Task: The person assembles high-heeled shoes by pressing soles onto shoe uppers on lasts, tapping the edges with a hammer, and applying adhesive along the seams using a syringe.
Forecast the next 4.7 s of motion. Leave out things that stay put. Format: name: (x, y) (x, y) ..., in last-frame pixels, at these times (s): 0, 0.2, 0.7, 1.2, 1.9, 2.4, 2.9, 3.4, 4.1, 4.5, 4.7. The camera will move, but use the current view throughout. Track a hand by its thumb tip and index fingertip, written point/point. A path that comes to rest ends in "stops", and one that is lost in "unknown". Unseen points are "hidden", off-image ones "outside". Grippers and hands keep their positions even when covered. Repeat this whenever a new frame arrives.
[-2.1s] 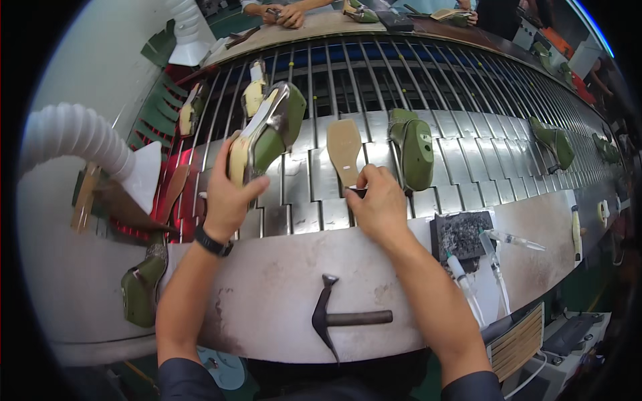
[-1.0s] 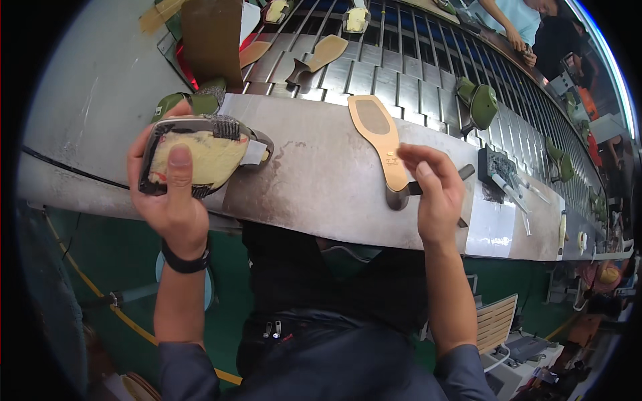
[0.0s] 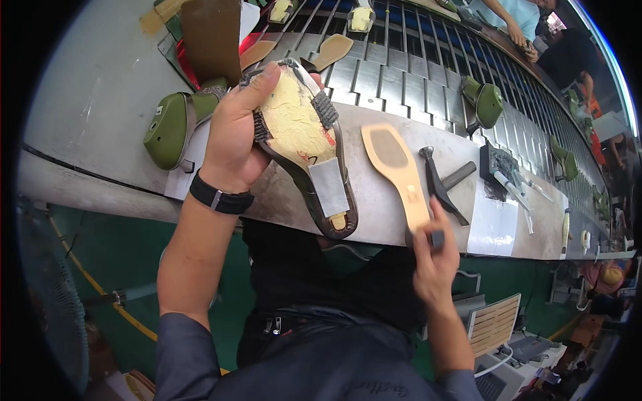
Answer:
silver-strapped shoe upper on green last: (306, 145) (305, 145) (324, 140) (343, 133) (324, 151) (319, 156) (317, 150) (307, 137) (323, 156) (259, 172) (261, 193)
tan sole with metallic high heel: (403, 180) (403, 252) (419, 229) (367, 236) (341, 217) (336, 218) (349, 209) (339, 204) (380, 163) (302, 225) (269, 249)
left hand: (265, 59)/(306, 69) (263, 58)/(305, 67) (295, 64)/(317, 41) (355, 130)/(371, 88) (311, 258)/(370, 141) (313, 250)/(365, 149) (321, 215)/(378, 131) (232, 132)/(378, 135) (335, 62)/(390, 63) (236, 196)/(306, 145) (232, 213)/(242, 194)
right hand: (415, 231)/(420, 225) (435, 284)/(414, 272) (468, 235)/(406, 220) (368, 265)/(344, 243) (354, 241)/(326, 239) (349, 246)/(324, 250) (371, 227)/(332, 228) (367, 227)/(329, 222) (410, 127)/(368, 140) (327, 236)/(314, 243) (280, 268)/(289, 267)

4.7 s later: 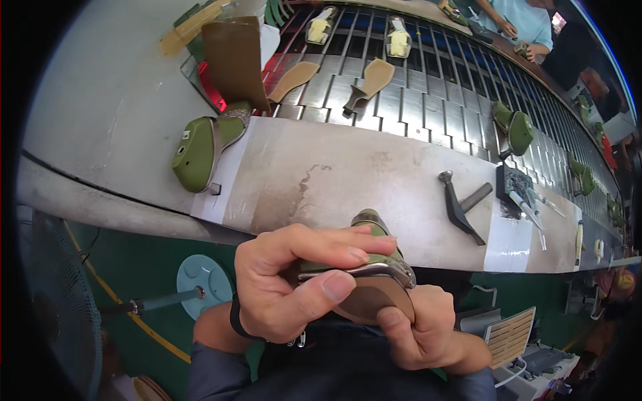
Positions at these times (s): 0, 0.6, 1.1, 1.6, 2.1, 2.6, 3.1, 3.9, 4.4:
silver-strapped shoe upper on green last: (379, 256) (351, 248) (329, 230) (321, 226) (336, 219) (386, 239) (359, 224) (349, 189) (343, 187)
tan sole with metallic high heel: (369, 299) (313, 281) (301, 269) (299, 258) (317, 253) (408, 222) (386, 223) (360, 216) (352, 216)
left hand: (346, 275)/(358, 257) (343, 260)/(301, 244) (265, 198)/(258, 195) (238, 190)/(241, 187) (282, 179)/(277, 176) (323, 186)/(363, 189) (377, 124)/(388, 156) (323, 145)/(377, 177) (315, 147)/(371, 177)
right hand: (368, 310)/(372, 307) (329, 310)/(347, 306) (331, 308)/(346, 296) (326, 271)/(347, 272) (348, 256)/(366, 237) (483, 221)/(467, 209) (408, 225)/(422, 180) (374, 219)/(376, 192) (365, 212)/(366, 191)

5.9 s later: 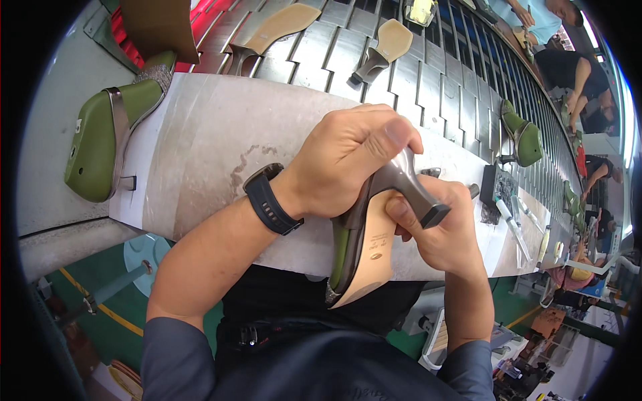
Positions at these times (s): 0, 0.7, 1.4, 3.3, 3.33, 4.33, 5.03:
silver-strapped shoe upper on green last: (347, 226) (341, 222) (349, 379) (331, 357) (331, 359) (343, 339) (353, 341)
tan sole with metallic high heel: (377, 231) (308, 222) (371, 385) (354, 360) (354, 362) (362, 353) (368, 358)
left hand: (407, 125)/(408, 149) (344, 103)/(375, 128) (431, 304)/(420, 313) (379, 322)/(395, 282) (369, 337)/(395, 283) (340, 354)/(395, 297) (343, 357)/(408, 302)
right hand: (384, 200)/(395, 214) (376, 227)/(374, 215) outside (419, 297)/(412, 272) (404, 311)/(397, 284) (353, 354)/(348, 332) (363, 358)/(355, 327)

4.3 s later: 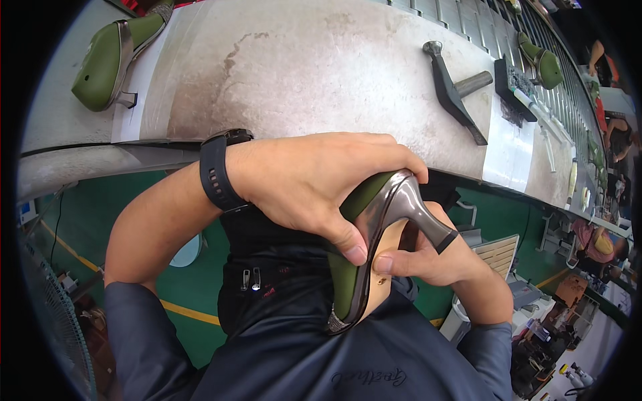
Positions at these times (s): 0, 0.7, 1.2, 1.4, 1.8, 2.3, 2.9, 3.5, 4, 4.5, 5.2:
silver-strapped shoe upper on green last: (359, 236) (372, 233) (376, 237) (377, 235) (357, 139) (336, 82) (329, 80) (318, 70) (322, 72) (323, 74) (328, 65)
tan sole with metallic high heel: (385, 256) (394, 260) (398, 262) (401, 262) (397, 153) (371, 82) (364, 93) (325, 109) (325, 109) (320, 114) (335, 97)
left hand: (356, 256)/(420, 172) (360, 257)/(436, 175) (366, 257)/(437, 176) (367, 257)/(439, 173) (421, 36)/(420, 31) (383, 1)/(379, 3) (365, 3)/outside (320, 146)/(298, 70) (322, 145)/(305, 85) (323, 144)/(308, 86) (327, 121)/(330, 28)
right hand: (373, 259)/(367, 231) (387, 259)/(375, 221) (388, 256)/(378, 218) (394, 250)/(382, 215) (384, 78)/(375, 66) (365, 72)/(358, 41) (331, 42)/(342, 26) (341, 124)/(344, 34) (337, 115)/(339, 38) (336, 107)/(337, 41) (366, 101)/(344, 27)

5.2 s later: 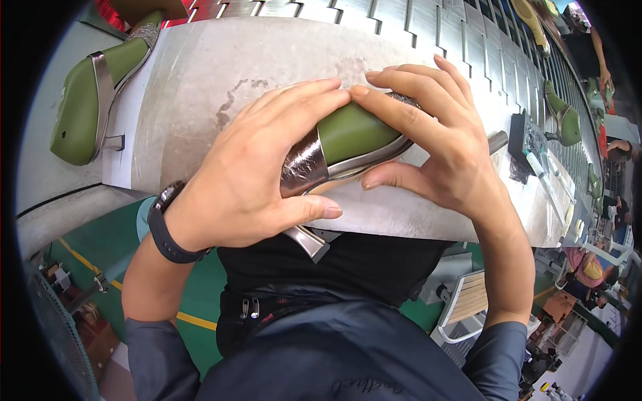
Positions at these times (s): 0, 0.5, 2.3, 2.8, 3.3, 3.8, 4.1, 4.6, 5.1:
silver-strapped shoe upper on green last: (336, 140) (339, 141) (376, 144) (377, 143) (375, 140) (350, 134) (352, 134) (349, 134) (347, 68)
tan sole with metallic high heel: (341, 182) (339, 178) (392, 148) (394, 151) (392, 148) (353, 177) (351, 174) (354, 174) (418, 92)
dark cobbler's hammer: (496, 143) (496, 143) (515, 132) (501, 121) (427, 224) (406, 240) (372, 246) (373, 270) (490, 176)
left hand: (331, 206)/(342, 92) (321, 194)/(340, 81) (364, 178)/(414, 72) (359, 177)/(407, 71) (365, 175)/(410, 69) (355, 155)/(365, 81) (354, 143)/(356, 96) (365, 150)/(364, 94) (439, 183)/outside
right hand: (374, 182)/(360, 94) (352, 172)/(367, 91) (457, 126)/(451, 107) (459, 115)/(453, 94) (382, 214)/(404, 180) (367, 216)/(391, 184) (336, 243)/(352, 206) (331, 242)/(333, 213) (477, 136)/(460, 126)

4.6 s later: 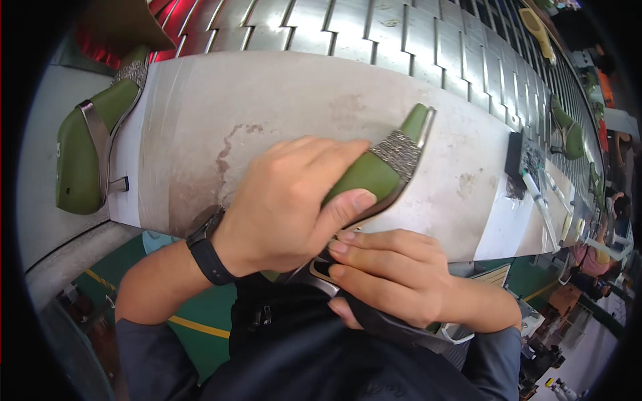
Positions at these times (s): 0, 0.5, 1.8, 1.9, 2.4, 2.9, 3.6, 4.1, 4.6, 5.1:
silver-strapped shoe upper on green last: (356, 185) (365, 229) (276, 196) (276, 197) (270, 193) (266, 198) (270, 199) (270, 199) (273, 194) (289, 199)
tan sole with metallic high heel: (361, 226) (428, 229) (315, 197) (314, 198) (312, 192) (308, 194) (312, 194) (312, 193) (316, 194) (330, 203)
dark cobbler's hammer: (379, 319) (484, 207) (408, 287) (414, 282) (398, 268) (402, 289) (395, 306) (370, 350) (391, 326) (406, 295)
left hand: (372, 202)/(369, 140) (437, 278)/(484, 72) (344, 257)/(308, 242) (342, 260)/(308, 243) (340, 262)/(307, 255) (328, 262)/(317, 250) (315, 255)/(317, 249) (313, 252)/(314, 244) (318, 258)/(316, 247) (327, 291)/(330, 273)
right hand: (341, 283)/(343, 264) (480, 174)/(464, 161) (380, 282)/(377, 254) (388, 281)/(382, 251) (390, 274)/(374, 245) (361, 296)/(361, 258) (354, 308)/(357, 273) (334, 340)/(334, 318) (357, 337)/(370, 296) (366, 305)/(371, 264)

